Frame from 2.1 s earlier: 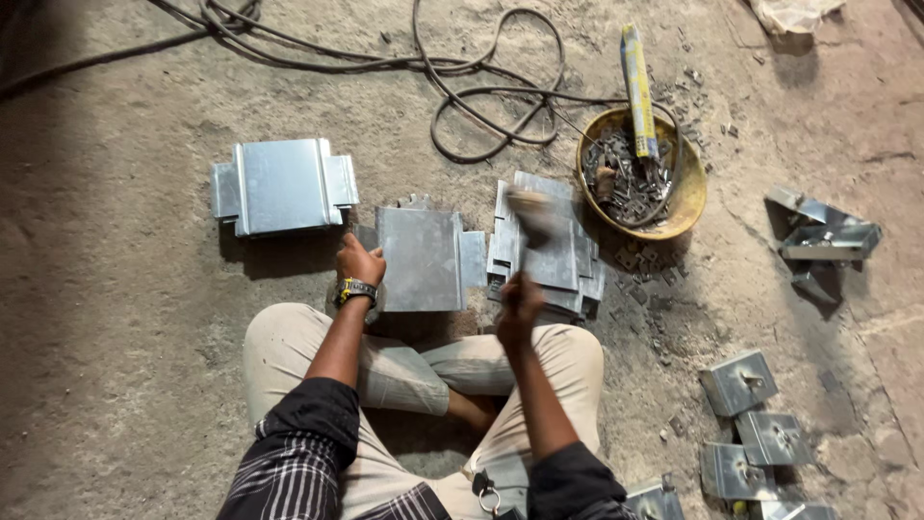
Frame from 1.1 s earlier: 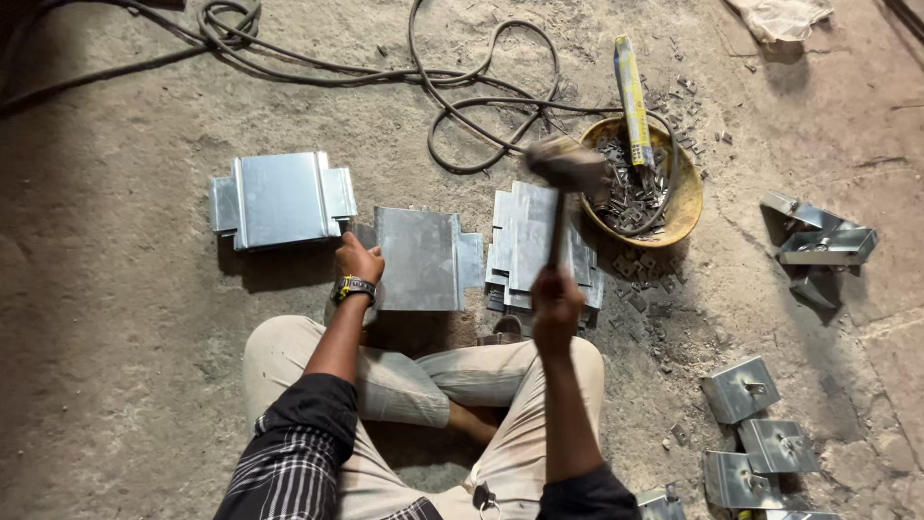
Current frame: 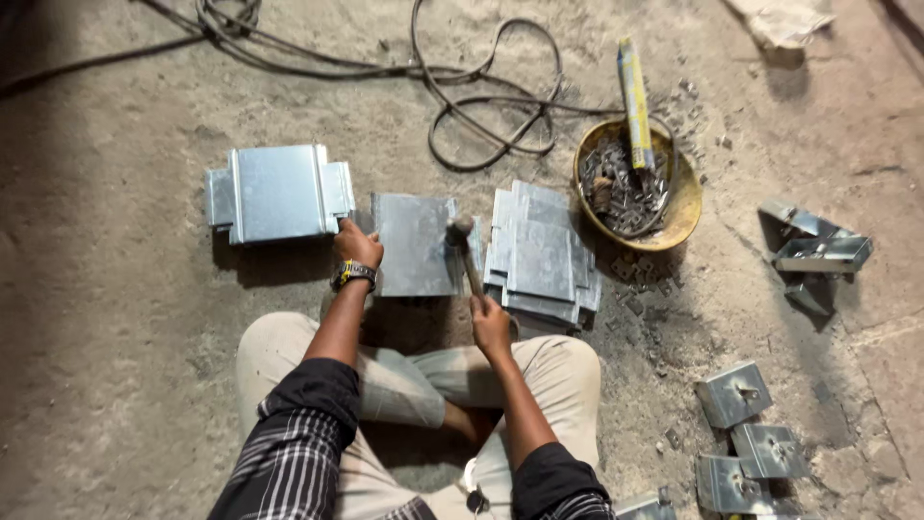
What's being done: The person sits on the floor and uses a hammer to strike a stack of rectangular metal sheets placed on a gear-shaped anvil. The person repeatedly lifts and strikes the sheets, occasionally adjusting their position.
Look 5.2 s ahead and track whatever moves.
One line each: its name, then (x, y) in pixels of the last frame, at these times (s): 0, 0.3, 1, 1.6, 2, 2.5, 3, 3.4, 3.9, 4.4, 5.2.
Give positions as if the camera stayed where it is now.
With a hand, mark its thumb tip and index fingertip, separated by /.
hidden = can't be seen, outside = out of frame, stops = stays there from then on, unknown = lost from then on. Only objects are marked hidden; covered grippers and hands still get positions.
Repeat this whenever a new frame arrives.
wooden-handled hammer: (466, 257) (615, 192) (647, 199) (549, 203) (487, 251) (737, 266) (553, 204) (498, 253) (755, 277) (564, 220) (692, 236)
tabbed rectangular metal sheet: (414, 246) (418, 242) (417, 232) (417, 233) (416, 230) (417, 232) (416, 227) (420, 226) (419, 222) (420, 220) (418, 208)
left hand: (374, 237)/(353, 229) (374, 236)/(356, 230) (375, 224)/(354, 222) (376, 226)/(356, 218) (375, 223)/(354, 218) (374, 223)/(354, 215) (375, 218)/(354, 213) (379, 218)/(357, 212) (379, 211)/(357, 206) stops
right hand: (490, 276)/(489, 279) (562, 277)/(548, 286) (571, 272)/(559, 276) (533, 276)/(525, 285) (486, 282)/(477, 295) (587, 297)/(578, 289) (541, 280)/(528, 288) (489, 288)/(484, 302) (591, 295)/(583, 283) (535, 290)/(526, 295) (582, 303)/(569, 291)

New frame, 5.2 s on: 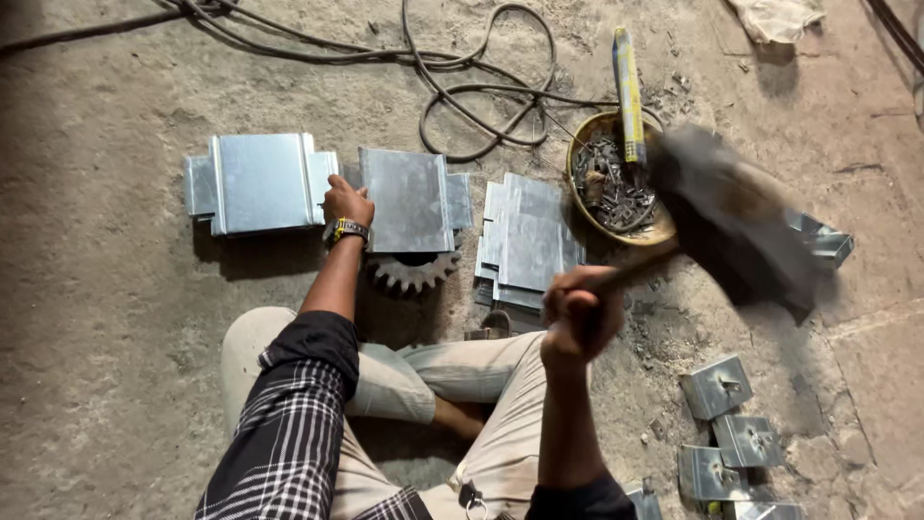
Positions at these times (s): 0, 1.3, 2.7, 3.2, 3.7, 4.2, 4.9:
wooden-handled hammer: (693, 243) (572, 225) (517, 239) (497, 255) (465, 263) (470, 261) (501, 242)
tabbed rectangular metal sheet: (406, 201) (405, 204) (404, 208) (405, 210) (403, 213) (406, 219) (407, 222)
right hand: (581, 308)/(567, 294) (551, 299)/(537, 314) (501, 298)/(493, 305) (495, 310)/(491, 302) (483, 310)/(480, 323) (487, 305)/(482, 316) (494, 304)/(489, 307)

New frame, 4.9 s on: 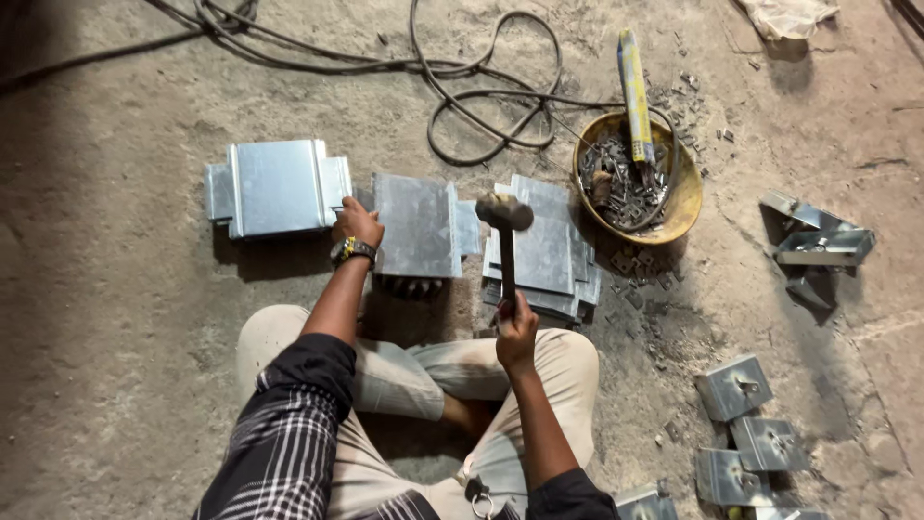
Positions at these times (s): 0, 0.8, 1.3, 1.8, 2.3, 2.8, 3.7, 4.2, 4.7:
wooden-handled hammer: (507, 243) (482, 254) (498, 238) (475, 253) (467, 260) (473, 254) (479, 252) (473, 238) (488, 219)
tabbed rectangular metal sheet: (416, 227) (415, 228) (416, 236) (413, 235) (410, 240) (410, 244) (412, 250) (409, 252) (409, 259)
left hand: (375, 218)/(350, 211) (374, 221)/(352, 213) (374, 226)/(350, 219) (374, 226)/(350, 219) (374, 230)/(348, 222) (369, 233)/(346, 227) (372, 241)/(346, 229) (367, 241)/(343, 232) (369, 247)/(349, 239)
right hand: (502, 304)/(497, 307) (494, 303)/(492, 318) (503, 293)/(496, 303) (489, 303)/(482, 302) (481, 312)/(484, 281) (486, 300)/(488, 273) (491, 299)/(486, 278) (484, 301)/(483, 273) (494, 284)/(495, 260)

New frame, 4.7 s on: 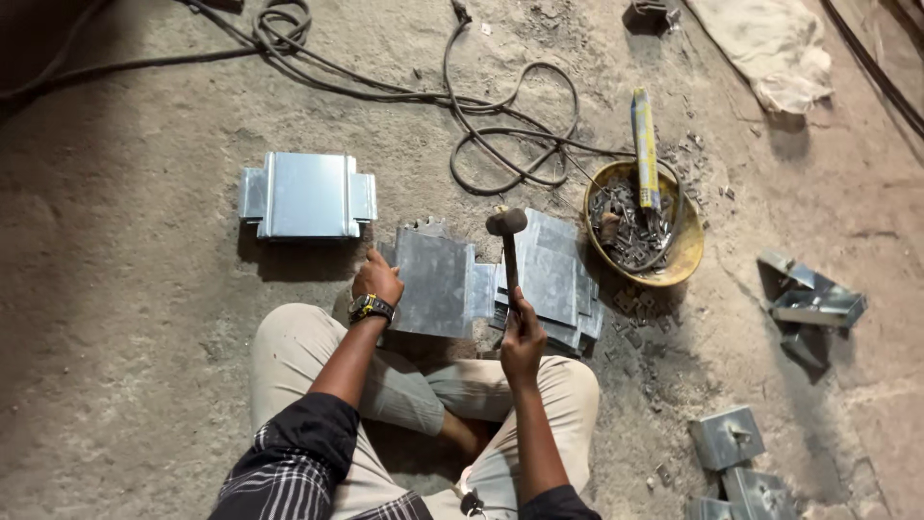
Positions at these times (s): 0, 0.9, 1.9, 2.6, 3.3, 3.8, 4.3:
wooden-handled hammer: (510, 251) (507, 254) (492, 271) (501, 268) (498, 261) (490, 260) (497, 265)
tabbed rectangular metal sheet: (432, 285) (428, 286) (425, 271) (422, 267) (410, 257) (405, 258) (403, 253)
left hand: (395, 271)/(377, 262) (390, 268)/(368, 259) (386, 257)/(365, 250) (385, 250)/(364, 242) (376, 240)/(352, 227) (373, 238)/(347, 223) (361, 232)/(344, 215)
right hand: (512, 314)/(515, 290) (515, 318)/(516, 293) (503, 327)/(507, 309) (506, 324)/(509, 308) (506, 322)/(505, 302) (497, 314)/(497, 296) (503, 321)/(504, 304)

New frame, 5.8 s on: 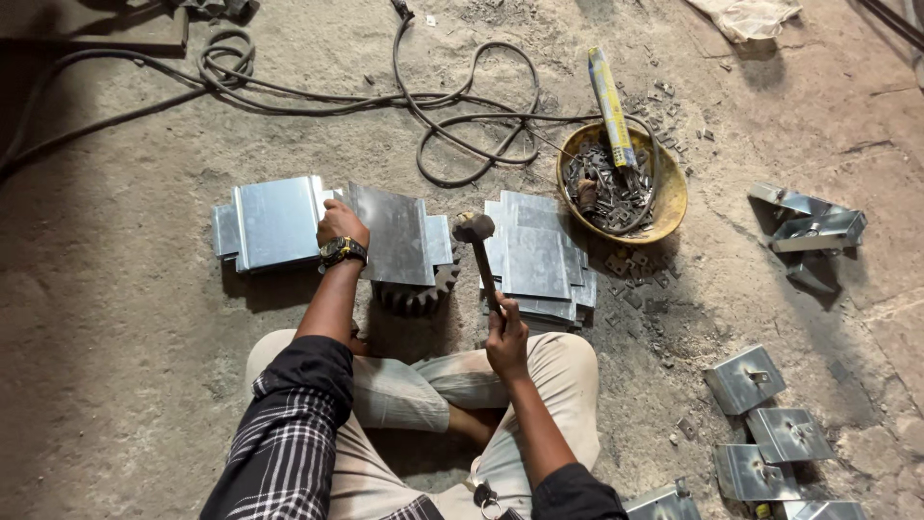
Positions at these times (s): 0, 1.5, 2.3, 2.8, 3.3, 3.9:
wooden-handled hammer: (481, 256) (470, 259) (476, 251) (480, 266) (536, 254) (495, 273)
tabbed rectangular metal sheet: (388, 235) (391, 240) (394, 255) (410, 270) (394, 241) (428, 273)
left hand: (351, 224)/(335, 215) (350, 232)/(332, 219) (356, 243)/(333, 235) (365, 268)/(351, 256) (386, 264)/(401, 240) (384, 300)/(409, 276)
right hand: (494, 311)/(494, 294) (487, 311)/(486, 294) (493, 305)/(493, 290) (495, 309)/(495, 295) (538, 304)/(542, 292) (514, 315)/(516, 302)

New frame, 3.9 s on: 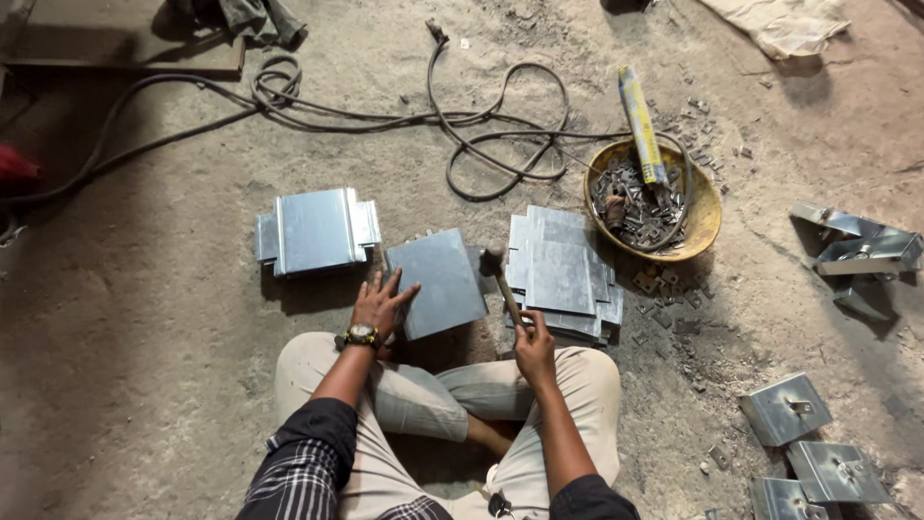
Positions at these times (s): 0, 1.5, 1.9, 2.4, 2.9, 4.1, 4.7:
wooden-handled hammer: (501, 285) (479, 262) (500, 239) (519, 245) (508, 243) (476, 273) (523, 255)
left hand: (392, 308)/(418, 285) (444, 326)/(436, 258) (448, 321)/(439, 255) (446, 302)/(429, 247) (444, 297)/(430, 243) (443, 295)/(434, 243) (436, 305)/(433, 254)
right hand: (519, 327)/(522, 314) (486, 304)/(488, 281) (502, 305)/(507, 262) (508, 303)/(524, 275) (501, 299)/(515, 270) (486, 319)/(487, 283) (516, 318)/(533, 288)

